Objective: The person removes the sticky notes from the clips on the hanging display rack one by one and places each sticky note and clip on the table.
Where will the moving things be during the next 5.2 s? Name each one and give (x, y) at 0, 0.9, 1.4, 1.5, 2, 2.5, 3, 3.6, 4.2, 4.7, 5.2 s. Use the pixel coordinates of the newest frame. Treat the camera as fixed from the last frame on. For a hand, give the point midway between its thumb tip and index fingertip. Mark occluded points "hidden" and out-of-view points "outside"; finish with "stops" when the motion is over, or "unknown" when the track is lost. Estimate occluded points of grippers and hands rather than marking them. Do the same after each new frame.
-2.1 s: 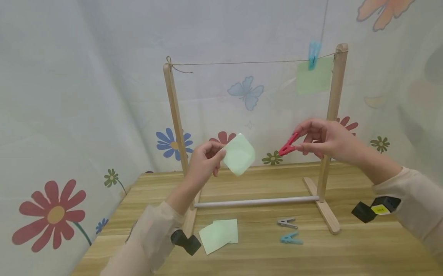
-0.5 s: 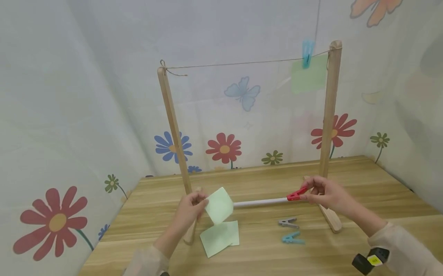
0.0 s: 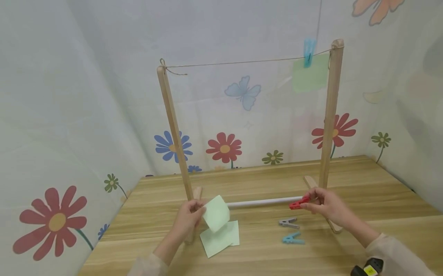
curled green sticky note: (216, 214) (213, 221) (215, 222) (215, 222) (215, 220) (215, 220) (216, 219) (216, 220) (215, 224) stops
red clothespin: (299, 203) (304, 209) (304, 211) (303, 211) (301, 212) (301, 214) stops
left hand: (203, 206) (199, 215) (200, 217) (200, 218) (199, 217) (199, 218) (199, 217) (199, 217) (198, 215) (201, 212) (211, 202)
right hand: (296, 200) (300, 207) (300, 210) (299, 210) (299, 211) (298, 214) (299, 214) (299, 215) (298, 214) (300, 206) (301, 189)

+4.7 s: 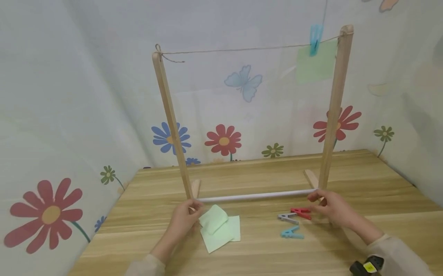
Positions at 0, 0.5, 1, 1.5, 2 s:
left hand: (199, 206) (209, 196) (218, 179) (237, 162) (256, 138)
right hand: (300, 202) (302, 185) (306, 164) (308, 138) (313, 86)

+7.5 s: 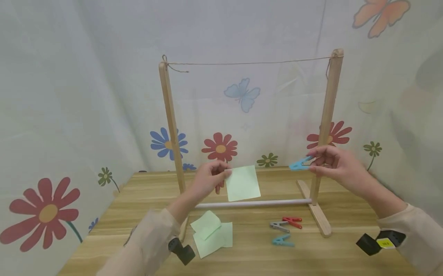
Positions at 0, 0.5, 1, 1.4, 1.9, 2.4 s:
flat green sticky note: (242, 183) (234, 204) (226, 218) (224, 223) stops
blue clothespin: (300, 164) (299, 190) (299, 215) (301, 226) (301, 230) (301, 232)
left hand: (228, 171) (220, 192) (214, 205) (211, 210) (211, 214) (211, 215)
right hand: (302, 163) (300, 189) (299, 212) (300, 223) (300, 228) (301, 232)

